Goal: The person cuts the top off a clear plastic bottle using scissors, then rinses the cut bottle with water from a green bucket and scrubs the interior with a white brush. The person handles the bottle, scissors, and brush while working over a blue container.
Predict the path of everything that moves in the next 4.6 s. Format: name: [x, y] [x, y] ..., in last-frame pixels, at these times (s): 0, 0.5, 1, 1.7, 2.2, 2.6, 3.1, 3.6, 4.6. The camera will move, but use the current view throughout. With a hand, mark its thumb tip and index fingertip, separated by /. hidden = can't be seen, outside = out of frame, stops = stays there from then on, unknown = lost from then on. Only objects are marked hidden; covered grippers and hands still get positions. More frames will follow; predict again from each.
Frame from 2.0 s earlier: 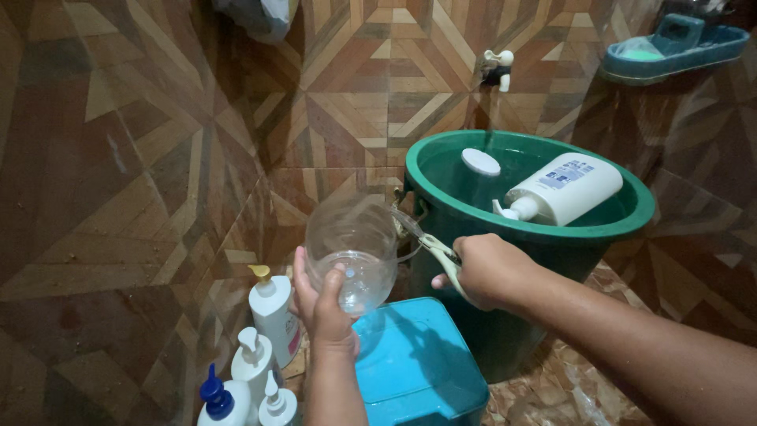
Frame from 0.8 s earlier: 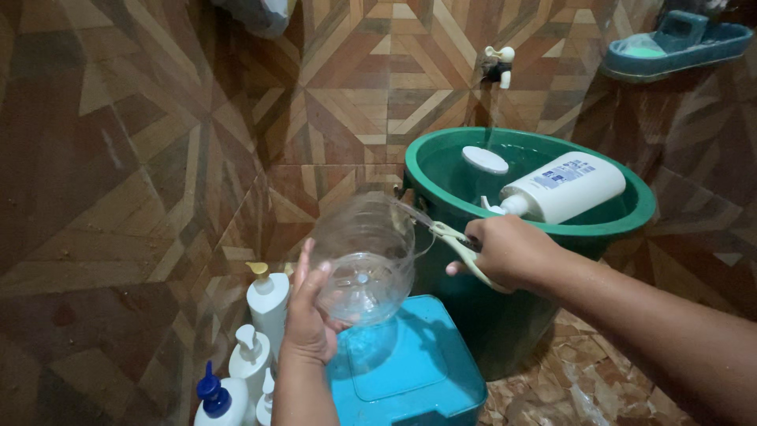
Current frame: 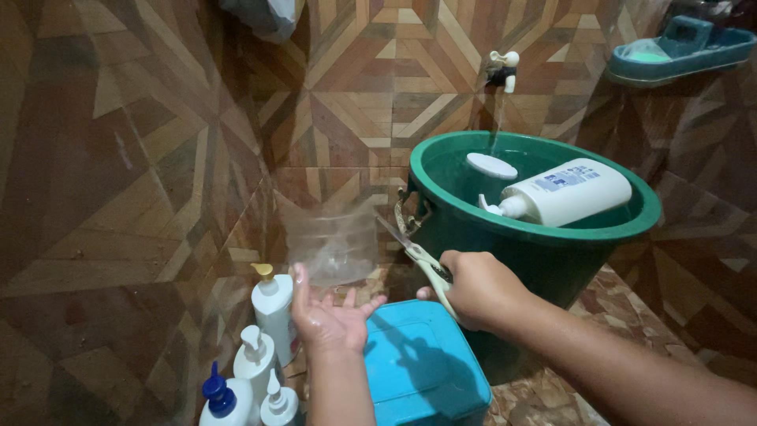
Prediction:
clear cut plastic bottle: [330, 243] [364, 290] [364, 290] [364, 290] [364, 290] [364, 290] [349, 282] [336, 238] [357, 307]
scissors with pale green handles: [422, 259] [429, 298] [404, 347] [402, 373] stops
left hand: [296, 269]/[299, 280] [313, 308]/[296, 316] [330, 294]/[325, 289] [345, 274]/[342, 265] [333, 266]/[300, 257] [346, 280]/[297, 268] [347, 283]/[300, 269] [339, 271]/[293, 274] [284, 280]/[242, 312]
right hand: [414, 295]/[444, 282] [424, 330]/[453, 312] [430, 371]/[427, 344] [380, 305]/[382, 294] [361, 297]/[360, 273] [340, 308]/[335, 270] [372, 319]/[351, 279] [343, 266]/[344, 255] outside/[428, 375]

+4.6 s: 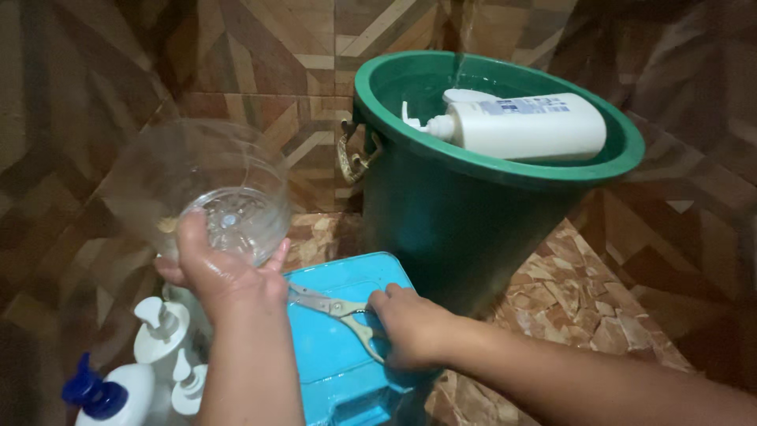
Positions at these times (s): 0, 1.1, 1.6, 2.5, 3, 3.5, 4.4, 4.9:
clear cut plastic bottle: [203, 195] [283, 150] [277, 137] [295, 154] [329, 158] [302, 203] [305, 151] [355, 152]
scissors with pale green handles: [345, 311] [343, 134] [342, 138] [364, 221] [372, 178] [380, 187] [370, 163] [392, 138]
left hand: [199, 212]/[156, 252] [249, 187]/[217, 220] [292, 197]/[214, 228] [257, 225]/[195, 241] [256, 226]/[242, 210] [227, 244]/[232, 230] [216, 210]/[217, 203] [258, 211]/[252, 196]
right hand: [389, 359]/[374, 312] [345, 175]/[355, 144] [345, 188]/[357, 152] [369, 262]/[403, 236] [386, 216]/[405, 185] [393, 229]/[408, 180] [363, 192]/[383, 173] [381, 177]/[386, 164]

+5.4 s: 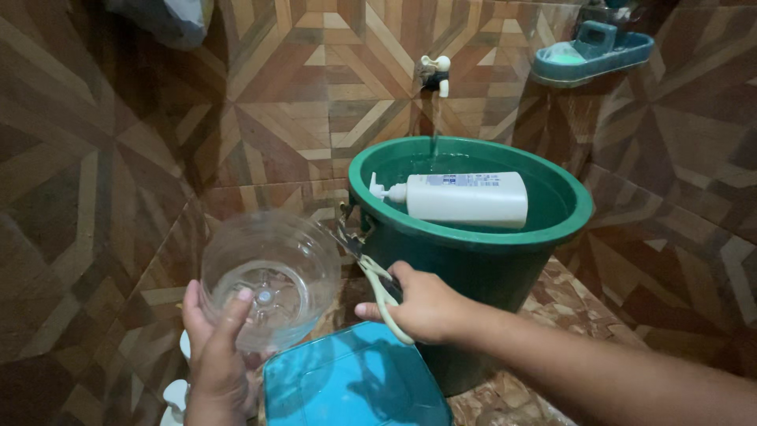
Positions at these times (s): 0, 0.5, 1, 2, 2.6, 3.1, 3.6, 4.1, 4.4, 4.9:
clear cut plastic bottle: [270, 280] [276, 283] [278, 285] [276, 296] [302, 326] [285, 300] [278, 293] [276, 304] [276, 310] [280, 318]
left hand: [243, 295]/[198, 282] [247, 302]/[204, 283] [247, 301]/[212, 290] [231, 311]/[227, 295] [239, 323]/[246, 302] [234, 306]/[221, 293] [231, 310]/[224, 286] [218, 317]/[228, 295] [219, 319]/[232, 297] [217, 328]/[237, 305]
right hand: [359, 310]/[394, 284] [353, 324]/[391, 285] [358, 322]/[399, 299] [382, 303]/[402, 280] [392, 314]/[407, 276] [381, 314]/[408, 274] [374, 314]/[401, 280] [379, 310]/[405, 275] [389, 318]/[407, 272] [392, 316]/[404, 267]

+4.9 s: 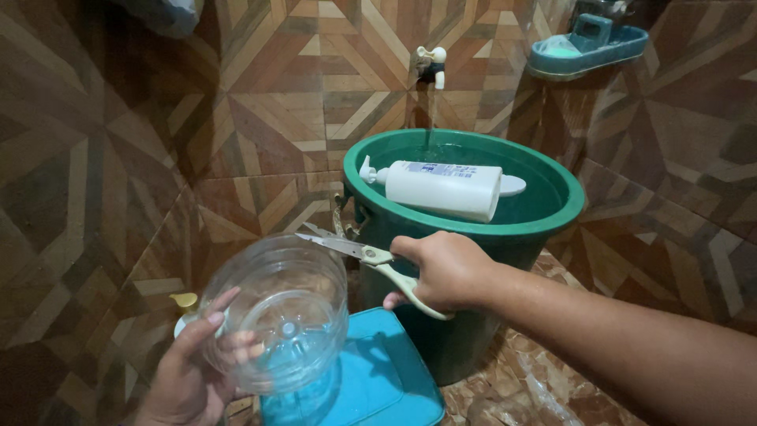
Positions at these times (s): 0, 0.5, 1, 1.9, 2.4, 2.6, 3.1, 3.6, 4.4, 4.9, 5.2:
clear cut plastic bottle: [276, 314] [243, 285] [245, 267] [259, 267] [293, 295] [297, 296] [329, 313] [302, 301] [277, 288] [302, 311] [317, 311]
scissors with pale green handles: [376, 258] [386, 303] [352, 362] [335, 379] stops
left hand: [212, 323]/[232, 300] [194, 297]/[216, 286] [228, 287]/[202, 280] [256, 306]/[213, 279] [260, 288]/[245, 289] [262, 289]/[250, 294] [275, 302]/[290, 289] [215, 271]/[290, 275] [201, 294]/[222, 295] [236, 313]/[257, 305] [241, 292]/[272, 298]
right hand: [388, 310]/[400, 263] [403, 335]/[409, 307] [379, 369]/[375, 363] [441, 217]/[450, 214] [312, 190]/[301, 207] [300, 255]/[301, 264] [332, 374]/[322, 367] [301, 312]/[306, 313] [421, 181]/[424, 188] [353, 197]/[338, 216] [375, 192]/[365, 162]

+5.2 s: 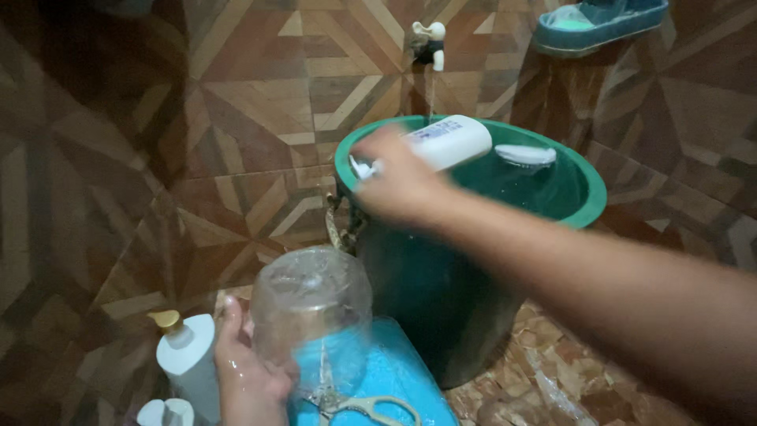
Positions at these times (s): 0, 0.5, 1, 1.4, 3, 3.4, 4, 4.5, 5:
clear cut plastic bottle: [311, 319] [335, 347] [333, 344] [311, 312] [273, 345] [291, 391] [296, 362] [298, 377] [302, 364]
white oval scrub brush: [525, 155] [525, 155] [525, 155] [474, 136] [275, 238] [275, 319] [343, 312] [288, 333] [297, 297]
left hand: [225, 305]/[260, 308] [271, 315]/[298, 320] [290, 318]/[292, 324] [248, 311]/[274, 300] [214, 321]/[229, 310] [245, 336]/[270, 333] [233, 321]/[251, 322] [240, 321]/[258, 323] [233, 329]/[258, 325]
right hand: [369, 188]/[356, 155] [499, 206]/[498, 190] [513, 134]/[532, 109] [474, 175]/[479, 141] [280, 252]/[275, 213] [273, 352]/[257, 305] [326, 356]/[289, 328] [313, 363]/[277, 335] [296, 347]/[271, 315]

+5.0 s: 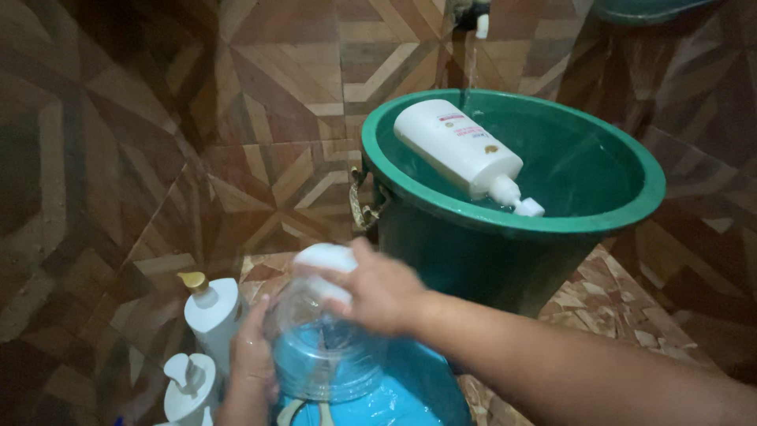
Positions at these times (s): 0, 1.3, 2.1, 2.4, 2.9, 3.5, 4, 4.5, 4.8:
clear cut plastic bottle: [328, 337] [320, 327] [335, 306] [351, 305] [342, 311] [333, 299] [334, 302] [328, 254] [337, 262]
white oval scrub brush: [328, 272] [470, 147] [365, 190] [503, 197] [399, 157] [531, 203] [321, 298] [331, 300] [347, 314]
left hand: [262, 298]/[286, 295] [252, 294]/[279, 289] [353, 294]/[353, 277] [324, 322]/[328, 319] [311, 313]/[316, 319] [288, 289]/[294, 277] [287, 269]/[287, 254] [293, 250]/[269, 232] [291, 244]/[273, 225]
right hand: [325, 323]/[300, 289] [477, 167]/[467, 138] [373, 141]/[364, 171] [498, 167]/[496, 186] [404, 125]/[383, 161] [518, 182]/[517, 192] [355, 289]/[356, 280] [320, 304]/[316, 305] [326, 294]/[325, 298]

